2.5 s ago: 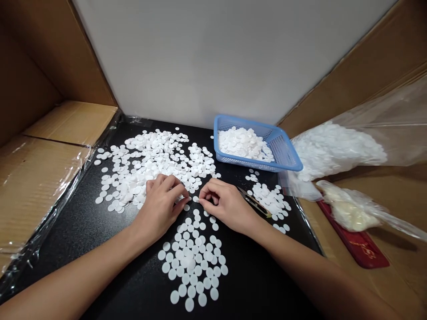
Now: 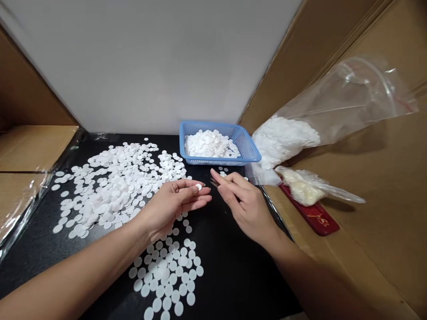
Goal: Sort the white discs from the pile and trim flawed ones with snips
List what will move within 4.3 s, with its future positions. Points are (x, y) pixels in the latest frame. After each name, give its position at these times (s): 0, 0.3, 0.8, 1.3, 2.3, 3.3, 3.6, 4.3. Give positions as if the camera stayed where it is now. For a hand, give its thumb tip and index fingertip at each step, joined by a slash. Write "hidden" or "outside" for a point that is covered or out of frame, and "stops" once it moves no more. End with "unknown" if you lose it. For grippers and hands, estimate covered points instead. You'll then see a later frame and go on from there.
small metal thread snips: (225, 181) (213, 192) (210, 194) (223, 183) (216, 194) (217, 202) (217, 202) hidden
left hand: (199, 185)/(203, 186) (204, 190)/(206, 194) (209, 192)/(209, 197) (202, 189)/(206, 190) (206, 193)/(206, 195) (149, 210)/(151, 214) (147, 226)/(151, 225) (151, 225)/(151, 228)
right hand: (219, 185)/(207, 169) (211, 196)/(199, 179) (211, 197)/(199, 182) (220, 186)/(210, 175) (211, 194)/(209, 187) (193, 235)/(195, 229) (190, 229)/(196, 233) (188, 205)/(180, 208)

